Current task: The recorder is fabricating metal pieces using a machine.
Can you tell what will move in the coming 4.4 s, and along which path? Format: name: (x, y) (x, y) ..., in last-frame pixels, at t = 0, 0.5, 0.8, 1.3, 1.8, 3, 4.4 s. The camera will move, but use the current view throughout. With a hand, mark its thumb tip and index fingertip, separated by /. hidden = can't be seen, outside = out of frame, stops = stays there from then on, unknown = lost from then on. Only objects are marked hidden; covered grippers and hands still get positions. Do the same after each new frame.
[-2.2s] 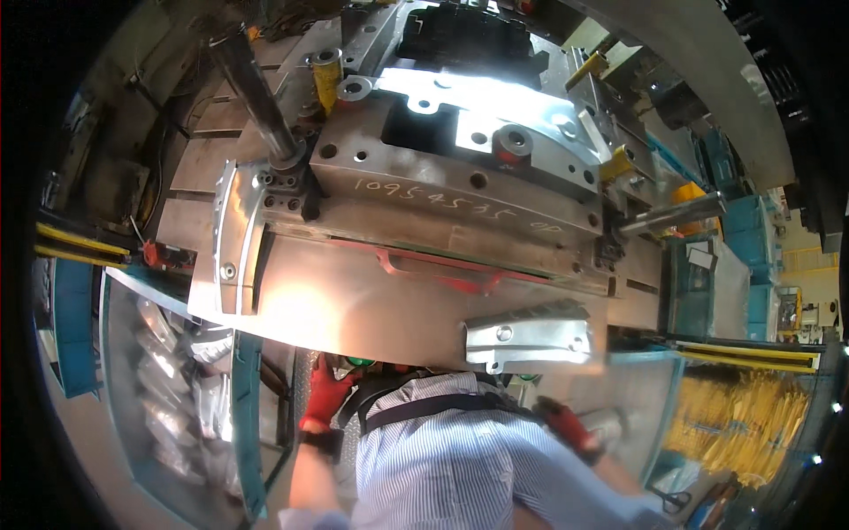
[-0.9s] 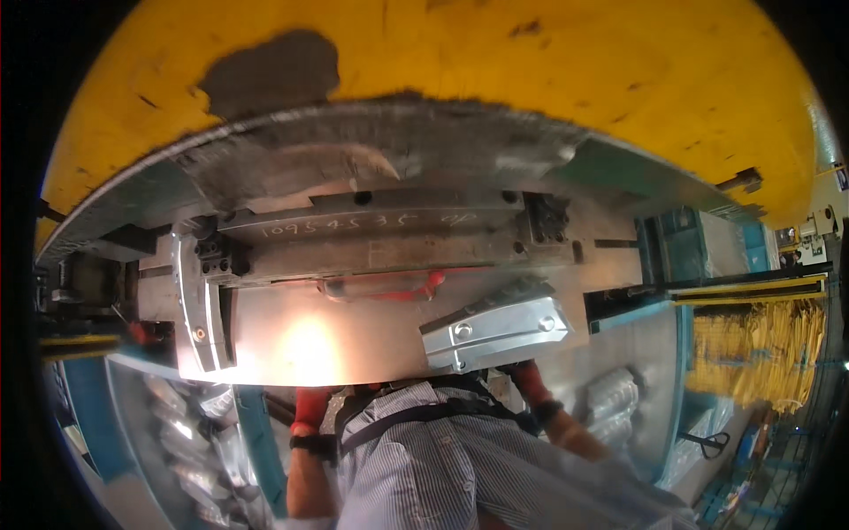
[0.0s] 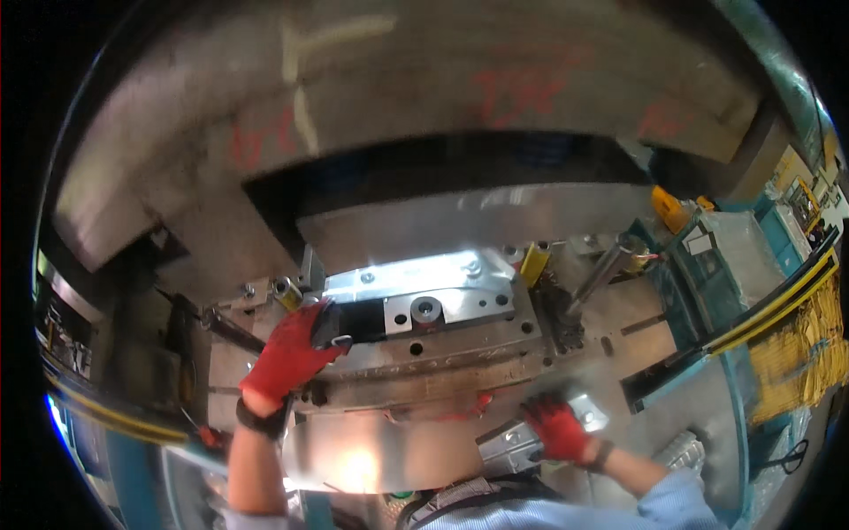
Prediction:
stamped metal bracket: (411, 276) (423, 286) (402, 292) (273, 443) (274, 416) stops
stamped metal bracket: (531, 437) (531, 437) (531, 437) (534, 442) (532, 442) (420, 271) (409, 271)
left hand: (344, 349)/(329, 299) (368, 306)/(362, 263) (354, 346)/(326, 289) (314, 526)/(277, 503) (305, 457)/(259, 458) (385, 455)/(370, 445) (352, 500)/(343, 495)
right hand: (539, 457)/(532, 410) (540, 455)/(525, 412) (541, 453)/(526, 411) (551, 454)/(532, 412) (551, 455)/(531, 413) (425, 308)/(417, 241) (405, 281)/(409, 251)

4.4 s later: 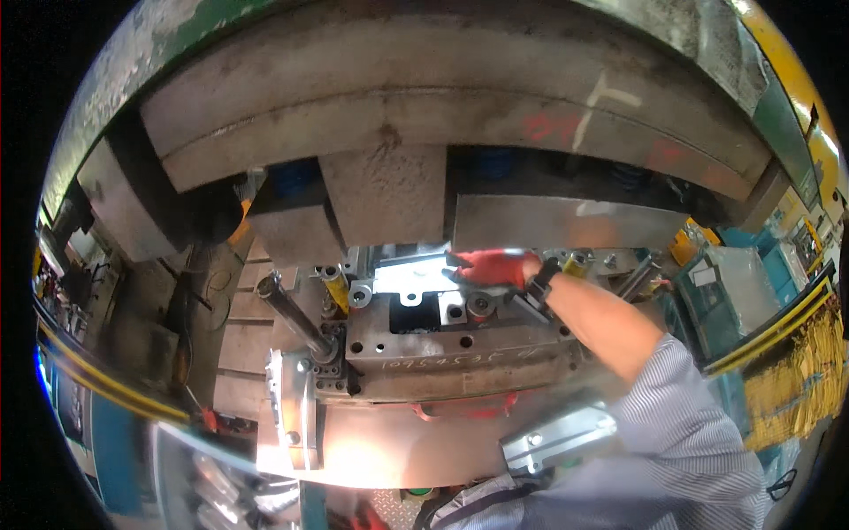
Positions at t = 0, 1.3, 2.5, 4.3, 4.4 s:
stamped metal bracket: (444, 273) (429, 259) hidden (267, 431) (264, 432)
left hand: (365, 494)/(355, 489) (408, 489)/(405, 478) (386, 508)/(382, 498) (317, 503)/(269, 487) (311, 499)/(264, 487)
right hand: (454, 278)/(455, 252) (558, 470)/(579, 451) (576, 485)/(588, 463) (565, 456)/(551, 414) (565, 456)/(551, 413)

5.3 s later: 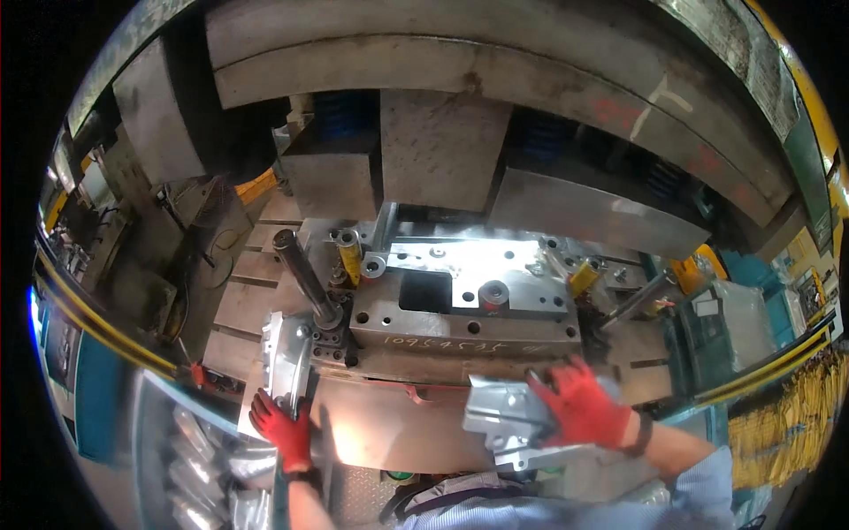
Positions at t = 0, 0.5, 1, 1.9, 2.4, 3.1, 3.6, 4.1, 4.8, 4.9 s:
stamped metal bracket: (528, 408) (470, 252) (447, 258) (464, 250) (464, 250) (464, 250) (464, 250) (464, 250) (478, 261) (490, 264)
left hand: (308, 407)/(269, 393) (388, 435)/(370, 420) (386, 436)/(368, 421) (375, 482)/(379, 472) (376, 468)/(376, 459) (374, 466)/(372, 455) (372, 479)/(376, 472) (391, 327)/(388, 291) (422, 274)/(433, 226) (434, 288)/(434, 228)
right hand: (546, 445)/(538, 377) (473, 284)/(469, 239) (474, 269)/(465, 242) (563, 488)/(571, 482) (540, 469)/(556, 457) (543, 471)/(555, 458) (552, 481)/(566, 465) (547, 461)/(550, 416) (538, 457)/(533, 415) (540, 457)/(536, 414)

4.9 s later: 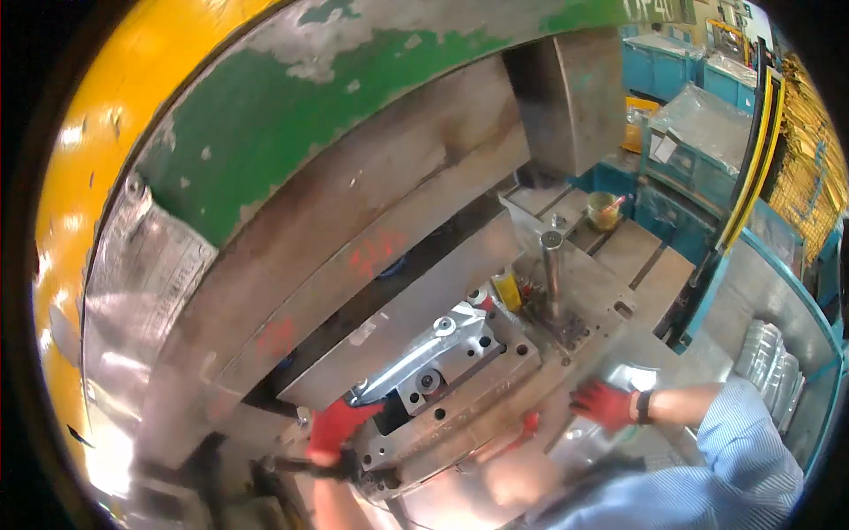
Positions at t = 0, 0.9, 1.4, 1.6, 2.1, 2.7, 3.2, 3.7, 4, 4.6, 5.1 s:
stamped metal bracket: (418, 355) outside (368, 507) (366, 507) (371, 518) stops
stamped metal bracket: (600, 421) (594, 431) (581, 424) (523, 415) (414, 344) (406, 365) (406, 349) stops
left hand: (390, 411)/(357, 368) outside (412, 525)/outside (412, 521)/outside (473, 505)/(449, 505) (470, 509)/(449, 508) outside (515, 525)/(502, 518) (507, 528)/(499, 516) (509, 521)/(501, 513) (513, 522)/(503, 516)
right hand: (612, 434)/(578, 407) (617, 434)/(576, 406) (611, 437)/(572, 394) (566, 434)/(518, 382) (432, 373)/(412, 347) (416, 357)/(412, 348) (528, 358)/(502, 323) (660, 439)/(653, 425) (639, 431)/(634, 412) (637, 430)/(633, 419) (645, 419)/(644, 417)

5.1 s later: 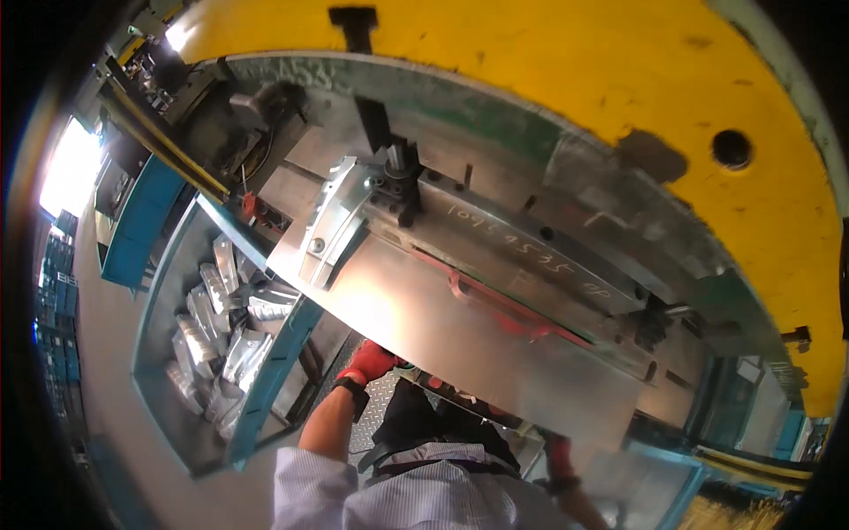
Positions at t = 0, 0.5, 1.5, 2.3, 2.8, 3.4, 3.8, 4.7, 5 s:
stamped metal bracket: (573, 161) (573, 161) (570, 151) (602, 175) (375, 227) (301, 246) (346, 219) hidden hidden
left hand: (408, 358)/(408, 343) (410, 378)/(402, 340) (315, 404)/(317, 405) (305, 349)/(305, 346) (291, 345)/(295, 347) (289, 386)/(294, 393) (288, 372)/(294, 376) (285, 283)/(300, 277) (321, 278)/(342, 292)
right hand: (551, 432)/(551, 430) (500, 469)/(513, 455) (545, 162)/(561, 114) (558, 169)/(555, 124) (307, 266)/(298, 147) (264, 319)/(225, 288) (327, 292)/(293, 285) (390, 186)/(408, 150) (426, 175)/(435, 160)

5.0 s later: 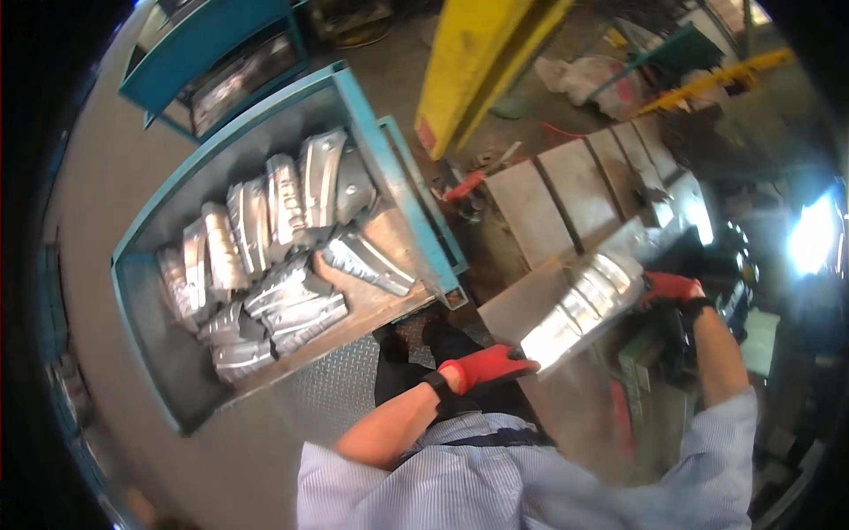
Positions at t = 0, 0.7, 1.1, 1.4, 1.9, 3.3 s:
stack of stamped metal brackets: (584, 311) (588, 312) (589, 309) (580, 322) (403, 409) (201, 338)
left hand: (539, 367)/(525, 364) (552, 345)/(551, 364) (561, 340)/(563, 342) (512, 349)/(525, 337) (343, 414)/(360, 405) (143, 333)/(146, 339)
right hand: (644, 301)/(643, 273) (654, 306)/(639, 280) (672, 301)/(654, 267) (672, 345)/(654, 293) (486, 440)/(485, 390) (209, 355)/(197, 314)

